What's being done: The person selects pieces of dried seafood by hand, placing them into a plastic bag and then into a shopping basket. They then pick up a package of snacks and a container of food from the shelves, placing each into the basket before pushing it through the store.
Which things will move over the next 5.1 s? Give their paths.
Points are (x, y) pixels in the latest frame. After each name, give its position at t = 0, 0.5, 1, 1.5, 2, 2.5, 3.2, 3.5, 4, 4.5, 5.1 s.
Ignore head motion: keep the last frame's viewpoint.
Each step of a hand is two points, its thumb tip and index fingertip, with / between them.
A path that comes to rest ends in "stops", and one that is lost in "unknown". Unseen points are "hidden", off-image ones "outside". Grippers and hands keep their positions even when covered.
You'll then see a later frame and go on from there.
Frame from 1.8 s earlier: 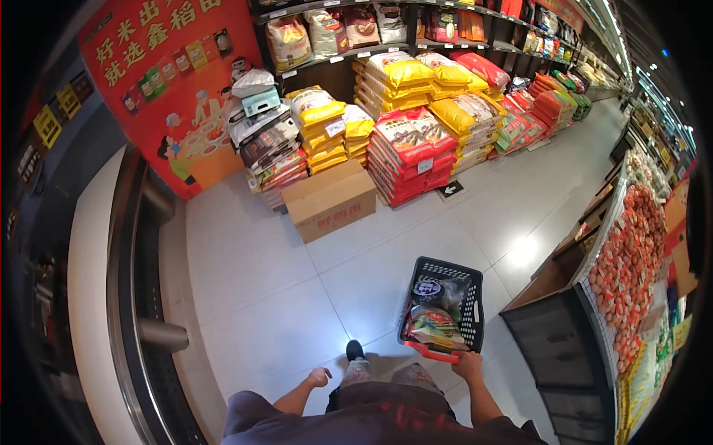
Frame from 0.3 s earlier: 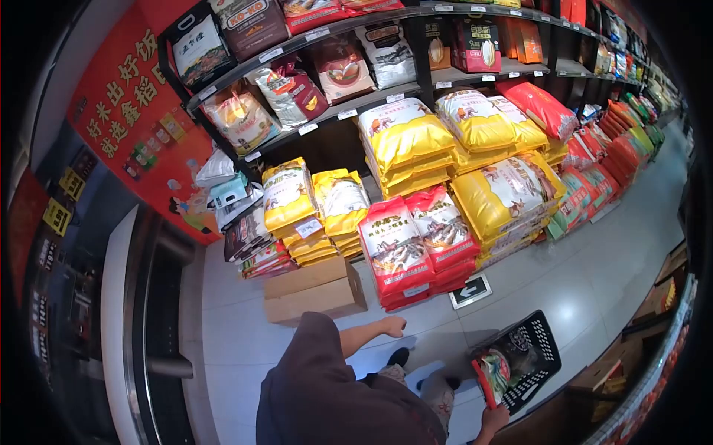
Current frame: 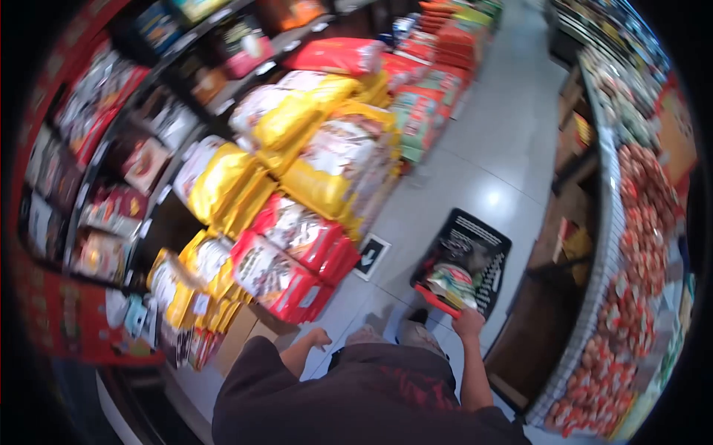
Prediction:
black shopping basket with red handle: (462, 265) (500, 183) (523, 128) (537, 92) (535, 66) (537, 50) (533, 31) (532, 23) (529, 16) (522, 11) (520, 6)
green, white and red snack package: (452, 285) (494, 199) (519, 136) (536, 98) (534, 70) (536, 53) (533, 34) (534, 26) (531, 18) (522, 12) (519, 7)
left hand: (326, 349)/(325, 346) (390, 274)/(384, 277) (444, 138)/(440, 143) (466, 127)/(461, 130) (487, 97)/(486, 100) (490, 51)/(488, 54) (519, 34)/(519, 35) (530, 22)/(530, 23) (531, 18)/(530, 20) (527, 13)/(526, 14) (524, 8)/(523, 9)
right hand: (457, 314)/(463, 315) (503, 225)/(507, 227) (528, 154)/(530, 156) (539, 110)/(542, 111) (543, 78)/(545, 81) (544, 59)/(546, 61) (539, 38)/(541, 40) (537, 31)/(540, 32) (535, 23)/(537, 24) (530, 16)/(531, 17) (526, 10)/(528, 11)

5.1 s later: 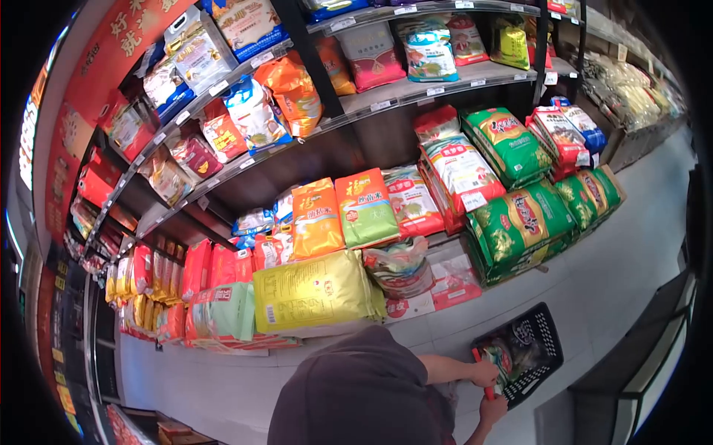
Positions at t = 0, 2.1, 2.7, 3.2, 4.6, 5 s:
black shopping basket with red handle: (518, 355) (602, 272) (604, 283) hidden (606, 277) (600, 275)
green, white and red snack package: (498, 360) hidden (593, 295) hidden (576, 303) (575, 298)
right hand: (488, 396)/(492, 398) (605, 278)/(607, 281) (592, 282)/(593, 284) unknown

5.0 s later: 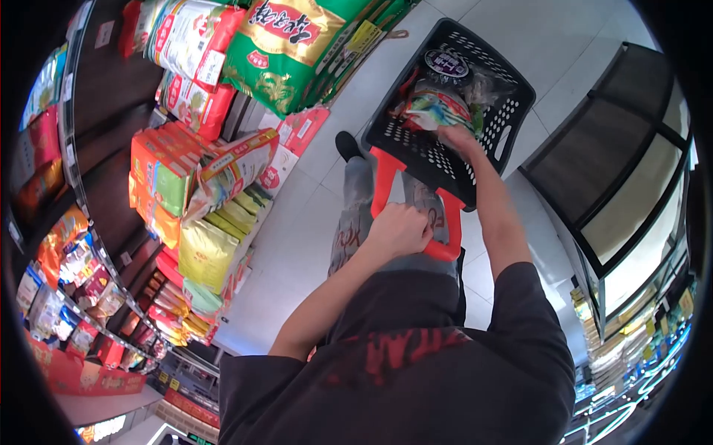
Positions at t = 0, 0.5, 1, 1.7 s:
black shopping basket with red handle: (449, 117) (433, 122) (434, 119) (431, 124)
green, white and red snack package: (439, 110) (435, 110) (428, 114) (427, 120)
right hand: (439, 130)/(447, 135) (437, 135)/(442, 135) (428, 136)/(438, 138) (441, 145)/(454, 146)

